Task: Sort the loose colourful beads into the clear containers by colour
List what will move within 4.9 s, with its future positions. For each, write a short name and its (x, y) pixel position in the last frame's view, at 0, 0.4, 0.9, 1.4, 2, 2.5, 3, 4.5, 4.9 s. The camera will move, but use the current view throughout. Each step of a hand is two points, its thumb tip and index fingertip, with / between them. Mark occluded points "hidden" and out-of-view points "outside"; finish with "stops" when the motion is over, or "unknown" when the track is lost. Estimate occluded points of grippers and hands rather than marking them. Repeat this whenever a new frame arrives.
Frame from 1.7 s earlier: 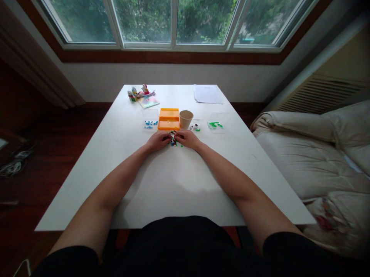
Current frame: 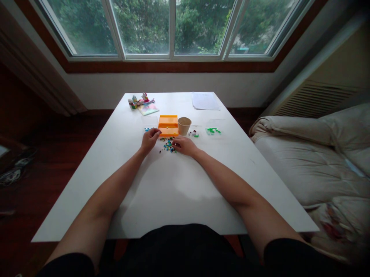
left hand: (160, 133)/(161, 134) (152, 140)/(151, 141) (162, 145)/(163, 145) (161, 149)/(161, 149) (155, 139)/(155, 139) (163, 142)/(169, 142) (162, 142)/(164, 141) (159, 141)/(160, 141) (146, 129)/(146, 128)
right hand: (173, 146)/(174, 146) (177, 141)/(176, 142) stops

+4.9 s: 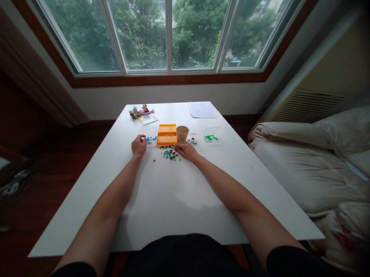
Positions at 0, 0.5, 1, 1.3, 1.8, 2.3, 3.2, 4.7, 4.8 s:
left hand: (145, 138)/(145, 137) (155, 145)/(156, 145) (155, 146)/(157, 146) (159, 149)/(162, 147) (160, 150)/(163, 147) (160, 149)/(162, 148) (164, 153)/(168, 150) stops
right hand: (178, 149)/(175, 150) (177, 150)/(175, 149) (176, 151)/(175, 150) (176, 151)/(174, 150) (176, 152)/(175, 151) (187, 140)/(186, 139) (175, 151)/(172, 151) stops

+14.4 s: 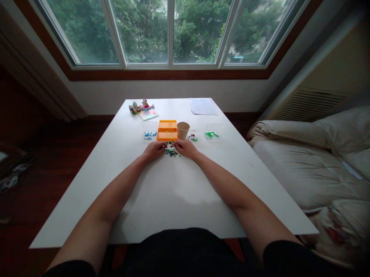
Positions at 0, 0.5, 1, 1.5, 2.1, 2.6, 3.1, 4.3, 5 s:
left hand: (164, 148)/(166, 149) (161, 146)/(165, 144) (162, 147)/(164, 145) (163, 147)/(165, 145) (162, 148)/(163, 147) (162, 148)/(164, 147) (152, 136)/(152, 134) (163, 148)/(164, 149) (163, 149)/(166, 148)
right hand: (177, 147)/(174, 147) (178, 146)/(175, 146) (175, 148)/(171, 146) (174, 148)/(171, 147) (174, 148)/(173, 148) (174, 148)/(173, 148) (174, 147)/(173, 147) (195, 131)/(194, 132) (180, 149)/(179, 150)

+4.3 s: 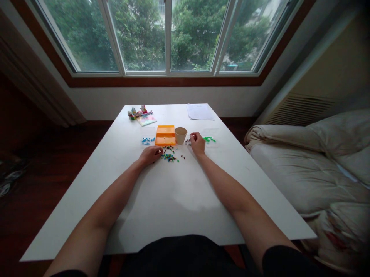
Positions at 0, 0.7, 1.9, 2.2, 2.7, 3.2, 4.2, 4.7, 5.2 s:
left hand: (161, 153)/(162, 154) (160, 154)/(164, 153) (157, 148)/(158, 147) (156, 144)/(158, 144) (155, 143)/(158, 143) (157, 146)/(159, 141) (151, 166)/(153, 162) (155, 152)/(155, 152) (158, 150)/(159, 149)
right hand: (192, 136)/(191, 137) (177, 154)/(176, 155) (176, 152)/(174, 152) stops

